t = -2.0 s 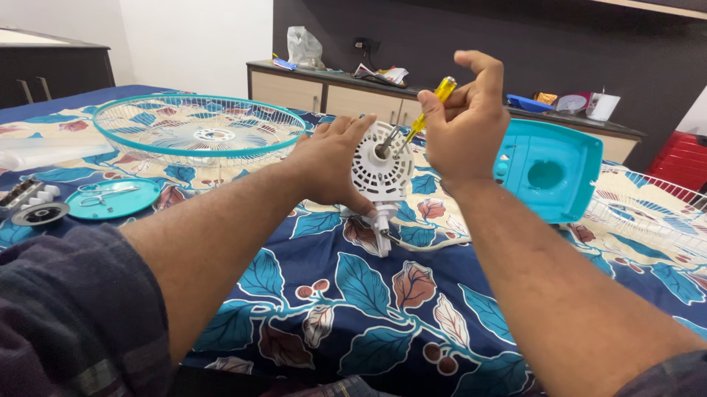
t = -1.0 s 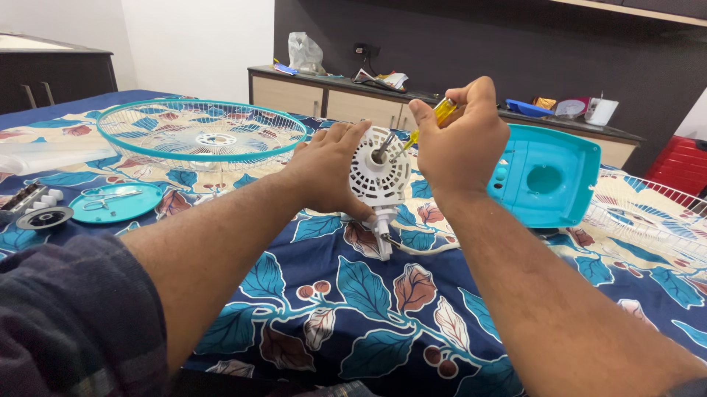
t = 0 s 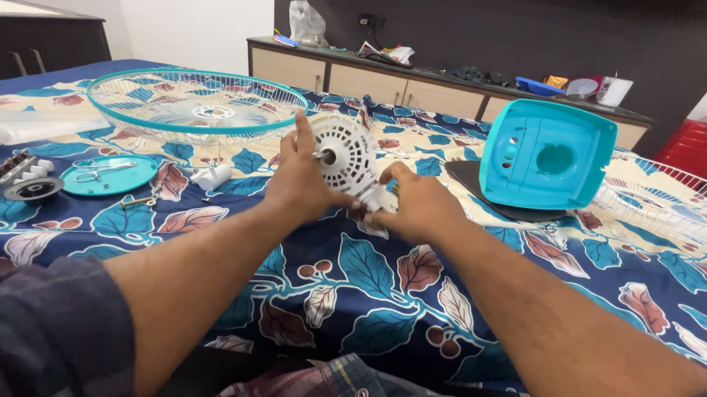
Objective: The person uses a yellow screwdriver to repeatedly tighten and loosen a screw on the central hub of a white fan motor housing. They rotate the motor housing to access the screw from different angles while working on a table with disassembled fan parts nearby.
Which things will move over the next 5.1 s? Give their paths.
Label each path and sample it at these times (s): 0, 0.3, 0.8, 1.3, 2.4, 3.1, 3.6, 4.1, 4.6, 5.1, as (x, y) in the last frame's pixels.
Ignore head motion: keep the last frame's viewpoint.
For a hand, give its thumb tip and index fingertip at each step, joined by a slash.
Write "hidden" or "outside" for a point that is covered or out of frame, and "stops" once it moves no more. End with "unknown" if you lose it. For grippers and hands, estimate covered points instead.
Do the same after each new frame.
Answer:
white fan motor housing: (342, 157) (346, 165) (347, 162) (347, 162) (347, 162) (347, 162) (389, 157) (392, 160) (386, 159) (386, 159)
yellow screwdriver: (393, 185) hidden hidden hidden (231, 147) hidden hidden (424, 163) (412, 164) (410, 167)
small metal screw: (205, 200) (205, 200) (205, 200) (182, 195) hidden hidden hidden hidden (356, 140) hidden
left hand: (355, 208)/(287, 114) (330, 216)/(295, 129) (198, 169)/(200, 160) (177, 191)/(169, 189) (200, 146)/(223, 160) (269, 140)/(277, 156) (347, 129)/(347, 122) (377, 141)/(375, 133) (377, 142)/(375, 135) (374, 149)/(369, 148)
right hand: (374, 220)/(387, 184) (377, 201)/(384, 186) (248, 209)/(261, 200) (226, 202)/(233, 196) (207, 147)/(220, 147) (319, 198)/(318, 171) (401, 150)/(400, 149) (403, 147)/(402, 146) (390, 151)/(390, 149) (387, 152)/(389, 153)

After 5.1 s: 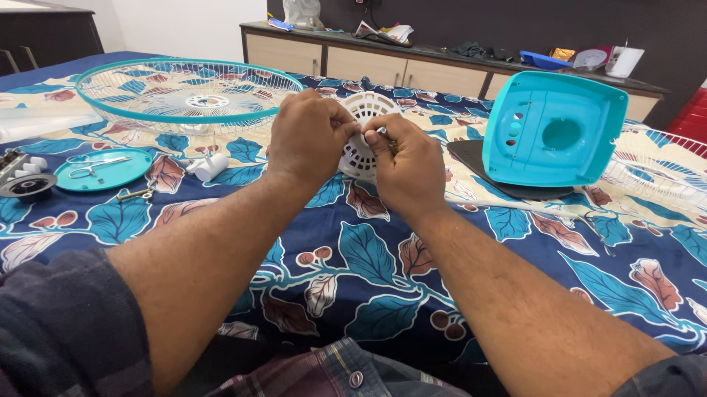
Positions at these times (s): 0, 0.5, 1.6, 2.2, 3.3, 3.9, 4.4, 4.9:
white fan motor housing: (363, 137) (363, 138) (358, 138) (363, 135) (374, 129) stops
yellow screwdriver: (392, 144) (389, 145) (383, 147) hidden (440, 78) (400, 58) (394, 52) (385, 57)
left hand: (354, 128)/(349, 127) (351, 124)/(350, 128) (346, 125)/(340, 124) (353, 112)/(337, 91) (375, 188)/(357, 99) stops
right hand: (366, 130)/(368, 131) (363, 132)/(366, 130) (359, 138)/(361, 136) (370, 123)/(370, 123) (446, 43)/(450, 29) (393, 34)/(415, 22) (367, 51)/(399, 18) (378, 39)/(391, 18)

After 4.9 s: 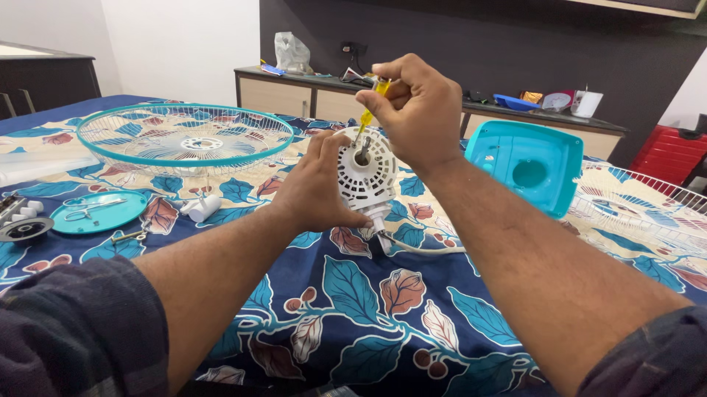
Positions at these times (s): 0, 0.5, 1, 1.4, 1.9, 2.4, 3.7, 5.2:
right hand: (365, 92)/(376, 74) (370, 85)/(366, 65) (373, 81)/(386, 73) (363, 85)/(369, 78) (378, 82)/(378, 64) (372, 75)/(381, 72) (359, 86)/(387, 84) (357, 98)/(365, 75)

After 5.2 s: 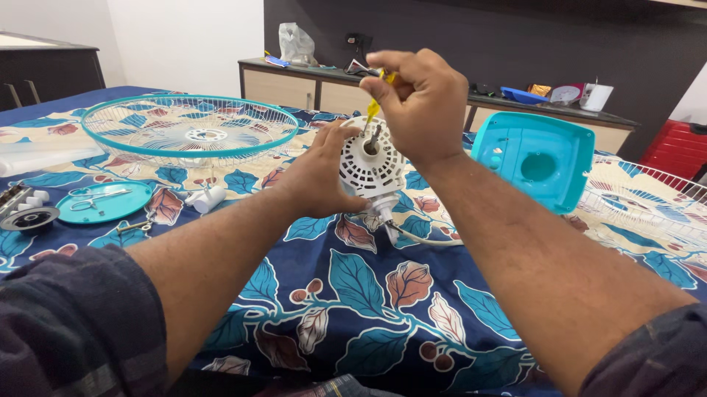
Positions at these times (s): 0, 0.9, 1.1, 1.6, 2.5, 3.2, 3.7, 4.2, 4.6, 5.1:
white fan motor housing: (370, 161) (373, 158) (373, 160) (373, 159) (370, 160) (371, 161) (358, 163) (344, 186) (376, 176) (374, 182)
yellow screwdriver: (377, 101) (379, 92) (382, 97) (380, 94) (377, 95) (379, 103) (457, 94) hidden hidden hidden
left hand: (365, 209)/(352, 128) (363, 205)/(354, 126) (363, 206)/(354, 127) (364, 206)/(353, 126) (362, 206)/(353, 127) (361, 208)/(353, 127) (348, 194)/(323, 118) (322, 174)/(327, 145) (355, 156)/(351, 139) (348, 171)/(340, 150)
right hand: (364, 86)/(373, 63) (382, 70)/(378, 48) (376, 78)/(386, 62) (380, 70)/(386, 56) (381, 82)/(381, 63) (363, 82)/(391, 77) (444, 73)/(443, 82) (363, 158)/(365, 154) (406, 144)/(382, 159) (403, 148)/(379, 169)

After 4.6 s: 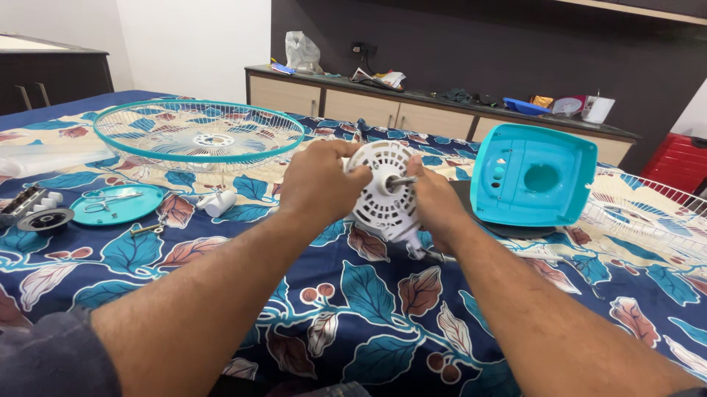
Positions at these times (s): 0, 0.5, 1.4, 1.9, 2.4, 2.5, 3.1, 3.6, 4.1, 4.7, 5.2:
yellow screwdriver: hidden hidden hidden hidden hidden hidden hidden hidden (438, 190) (409, 139) (388, 142)
left hand: (365, 169)/(361, 152) (358, 183)/(350, 163) (357, 179)/(360, 151) (362, 176)/(360, 151) (362, 177)/(364, 152) (360, 178)/(364, 155) (365, 180)/(367, 155) (367, 179)/(361, 157) (356, 175)/(356, 153) stops
right hand: (414, 158)/(390, 172) (410, 161)/(386, 181) (359, 192)/(395, 165) (362, 190)/(397, 165) (360, 192)/(395, 167) (360, 192)/(395, 166) (374, 187)/(395, 162) (366, 192)/(394, 164) (435, 177)/(427, 144) (400, 125)/(425, 105) (380, 129)/(391, 103)

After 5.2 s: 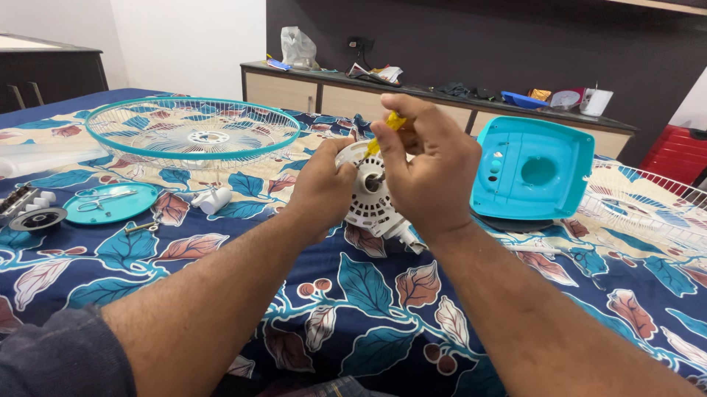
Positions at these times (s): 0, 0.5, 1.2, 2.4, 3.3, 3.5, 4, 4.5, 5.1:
white fan motor housing: (370, 190) (372, 189) (363, 190) (357, 192) (357, 192) (356, 192) (353, 193) (349, 187) (373, 169)
yellow screwdriver: (382, 135) (385, 135) (378, 139) (391, 209) (391, 210) (391, 209) (388, 211) (351, 219) (406, 142)
left hand: (352, 165)/(352, 143) (349, 163)/(352, 143) (347, 164)/(354, 146) (326, 197)/(320, 194) (325, 201)/(319, 193) (324, 199)/(319, 192) (324, 200)/(315, 190) (283, 174)/(276, 185) (286, 177)/(282, 180)
right hand: (373, 121)/(384, 94) (374, 117)/(389, 95) (353, 141)/(389, 128) (365, 217)/(384, 195) (366, 217)/(385, 197) (366, 217)/(385, 197) (363, 218)/(382, 197) (335, 233)/(347, 207) (384, 141)/(385, 144)

